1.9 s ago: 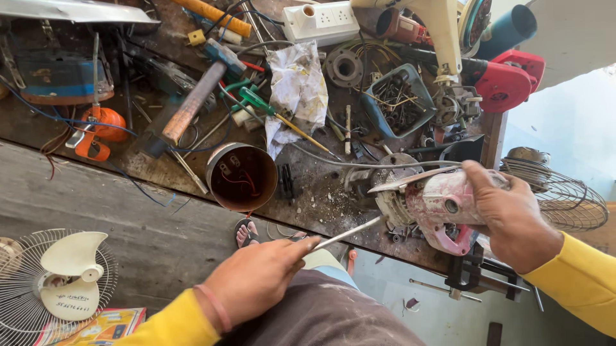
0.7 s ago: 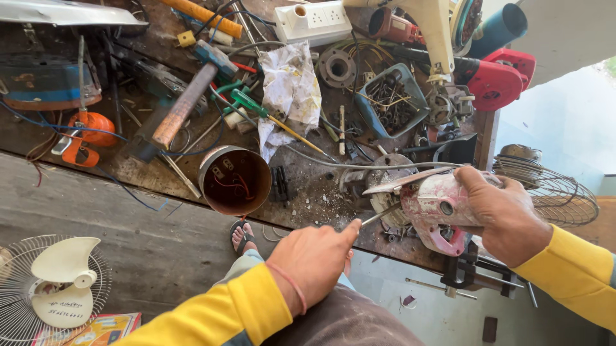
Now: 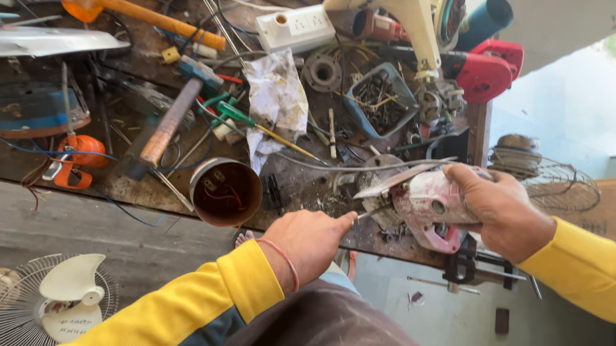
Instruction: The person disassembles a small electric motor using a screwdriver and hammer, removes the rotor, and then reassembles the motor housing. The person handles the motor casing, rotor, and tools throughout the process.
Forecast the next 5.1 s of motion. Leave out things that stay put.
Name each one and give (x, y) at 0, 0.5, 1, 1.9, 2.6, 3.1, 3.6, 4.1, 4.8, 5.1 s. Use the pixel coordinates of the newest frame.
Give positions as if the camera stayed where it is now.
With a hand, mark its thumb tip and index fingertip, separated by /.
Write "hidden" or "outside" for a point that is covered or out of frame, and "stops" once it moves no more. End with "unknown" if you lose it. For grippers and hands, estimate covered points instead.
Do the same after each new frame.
long screwdriver with blue handle: (360, 217) (362, 218) (365, 221) (296, 229) (238, 214) (241, 115) (274, 88) (299, 113) stops
pink motor casing with handle: (438, 204) (466, 205) (527, 198) (374, 115) (321, 129) (343, 142) stops
rotor with green fan in metal gear housing: (383, 199) (383, 199) (383, 199) (383, 199) (383, 199) (383, 199) (383, 199) (448, 196) (417, 189) (418, 190)
left hand: (329, 238)/(355, 212) (327, 243)/(355, 215) (326, 247)/(357, 217) (266, 264)/(279, 228) (236, 239)/(234, 201) (233, 139)/(233, 115) (284, 118)/(282, 95) (431, 206)/(439, 171) (439, 196)/(429, 173) (430, 187)/(419, 167)
right hand: (453, 167)/(455, 179) (488, 165)/(485, 176) (555, 155)/(556, 166) (371, 59)/(377, 71) (307, 124)/(334, 123) (425, 87)/(413, 98) (411, 262)/(406, 259) (393, 204)/(382, 205) (380, 187)/(364, 196) (383, 191)/(369, 201)

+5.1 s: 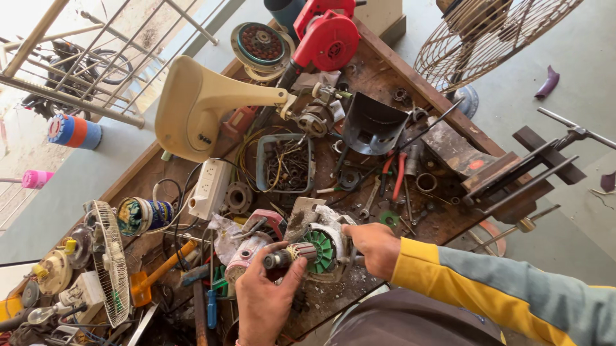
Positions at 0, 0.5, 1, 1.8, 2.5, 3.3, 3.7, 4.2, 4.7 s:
rotor with green fan in metal gear housing: (318, 251) (331, 250) (331, 246) (329, 246) (328, 240) (327, 247) (329, 250) stops
left hand: (304, 261)/(291, 244) (303, 267)/(298, 255) (294, 268)/(298, 255) (276, 283)/(287, 282) (272, 271)/(287, 265) (294, 285)/(290, 265) (297, 288)/(290, 265) (297, 285)/(293, 270) (297, 291)/(291, 275)
right hand: (345, 227)/(352, 237) (352, 209)/(352, 221) (353, 213)/(369, 217) (346, 215)/(365, 213) (348, 208)/(368, 206) (369, 224)/(380, 217) (371, 225)/(382, 217) (369, 227)/(380, 217) (365, 232)/(376, 220)

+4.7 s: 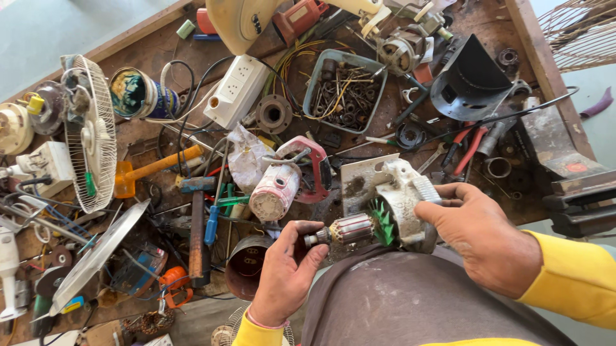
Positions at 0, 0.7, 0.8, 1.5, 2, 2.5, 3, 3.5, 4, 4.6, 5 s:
rotor with green fan in metal gear housing: (380, 222) (372, 215) (371, 213) (386, 216) (386, 220) (385, 216) (389, 212) (375, 265) (357, 290) (383, 253) (375, 242)
large round metal flange with bolt holes: hidden hidden hidden (395, 193) (395, 193) (395, 193) (395, 193) (395, 193) (376, 192) (409, 154) (394, 154)
left hand: (325, 248)/(320, 228) (355, 244)/(333, 213) (358, 240)/(335, 215) (375, 226)/(375, 220) (392, 244)/(390, 202) (404, 237)/(383, 208) (405, 241)/(392, 206) (360, 291)/(370, 254) (341, 316)/(355, 287) (381, 253)/(392, 252) (356, 256)/(365, 231)
right hand: (417, 205)/(427, 193) (404, 191)/(414, 186) (405, 189)/(411, 185) (401, 217)/(404, 211) (399, 208)/(403, 216) (405, 207)/(408, 211) (409, 211)/(409, 219) (467, 230)/(455, 232) (388, 199)/(395, 203) (418, 170)/(412, 168) (409, 244)/(404, 250)

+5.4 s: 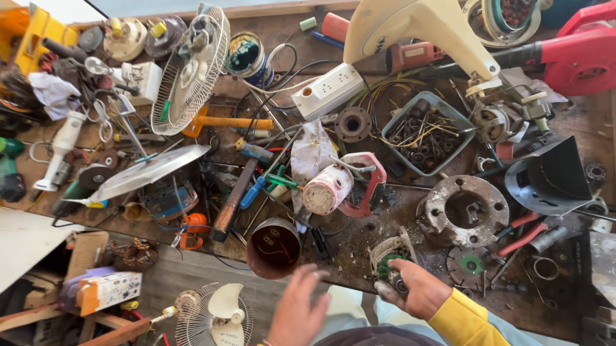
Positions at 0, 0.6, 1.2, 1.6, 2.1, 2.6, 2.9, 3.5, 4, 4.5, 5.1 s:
rotor with green fan in metal gear housing: (391, 266) (390, 269) (384, 268) (385, 263) (386, 268) (381, 268) (382, 272) (379, 270) stops
hammer with blue steel head and wooden handle: (238, 189) (238, 189) (232, 169) (222, 158) (335, 241) (361, 240) stops
left hand: (328, 294)/(326, 271) (363, 259)/(370, 246) (232, 167)/(220, 159) (234, 162)/(219, 165) (340, 252)/(338, 235) (376, 250)/(368, 237) (380, 252)/(369, 241) (377, 245)/(367, 234) (373, 248)/(367, 234) (376, 246)/(370, 234) (375, 250)/(365, 238)
right hand: (393, 263)/(386, 271) (394, 270)/(385, 277) (396, 268)/(387, 276) (399, 260)/(384, 270) (387, 263)/(377, 268) (383, 260)/(370, 265) (384, 264)/(371, 269) (384, 262)/(374, 273) (386, 260)/(376, 275) (382, 260)/(375, 279) (382, 261)/(376, 274)

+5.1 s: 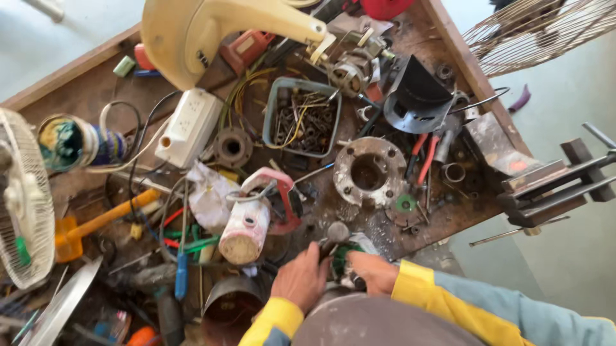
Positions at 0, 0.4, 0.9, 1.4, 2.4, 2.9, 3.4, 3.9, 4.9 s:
right hand: (348, 252)/(351, 263) (346, 253)/(352, 267) (350, 254)/(366, 269) (345, 254)/(339, 263) (352, 280)/(350, 261) (351, 271)/(357, 260) (350, 259)/(354, 254) (348, 250)/(361, 263) (351, 261)/(354, 259)

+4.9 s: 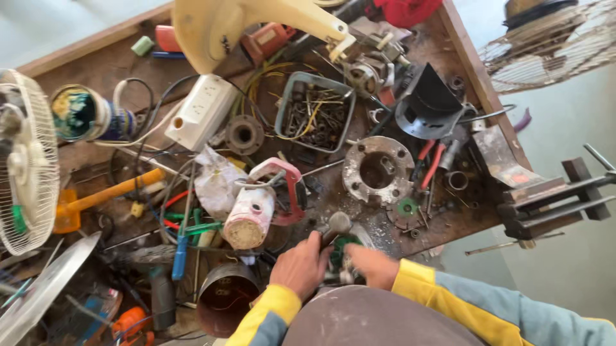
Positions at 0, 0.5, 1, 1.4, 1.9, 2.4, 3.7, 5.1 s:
right hand: (348, 256)/(350, 255) (348, 253)/(349, 258) (354, 278)/(349, 256) (351, 254)/(357, 258) (349, 256)/(351, 251) (354, 265)/(358, 256) (350, 253)/(352, 260) (351, 274)/(350, 257)

